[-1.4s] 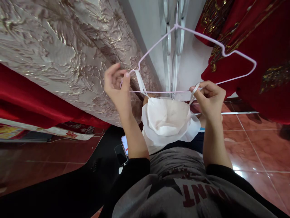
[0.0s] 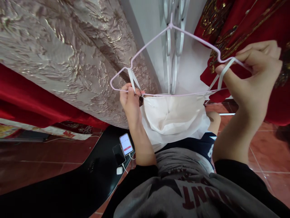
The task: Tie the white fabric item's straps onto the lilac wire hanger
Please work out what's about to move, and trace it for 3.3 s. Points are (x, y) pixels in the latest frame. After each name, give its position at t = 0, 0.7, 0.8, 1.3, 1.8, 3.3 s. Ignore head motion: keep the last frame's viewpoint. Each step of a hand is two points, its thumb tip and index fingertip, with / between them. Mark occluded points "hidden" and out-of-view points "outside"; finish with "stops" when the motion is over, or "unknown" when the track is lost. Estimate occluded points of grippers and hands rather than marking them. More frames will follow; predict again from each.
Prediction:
lilac wire hanger: (174, 64) (175, 64) (176, 65) (183, 64) (177, 65) (175, 66)
white fabric item with straps: (174, 118) (171, 120) (171, 120) (172, 121) (166, 121) (169, 125)
left hand: (130, 80)/(131, 86) (131, 83)/(133, 87) (132, 83)/(134, 87) (127, 91)/(137, 95) (126, 90)/(130, 89) (134, 90)/(138, 93)
right hand: (213, 68)/(221, 69) (176, 107)/(174, 93) (173, 103)/(172, 96) (182, 90)/(182, 93) (177, 92)/(176, 94) (186, 90)/(185, 93)

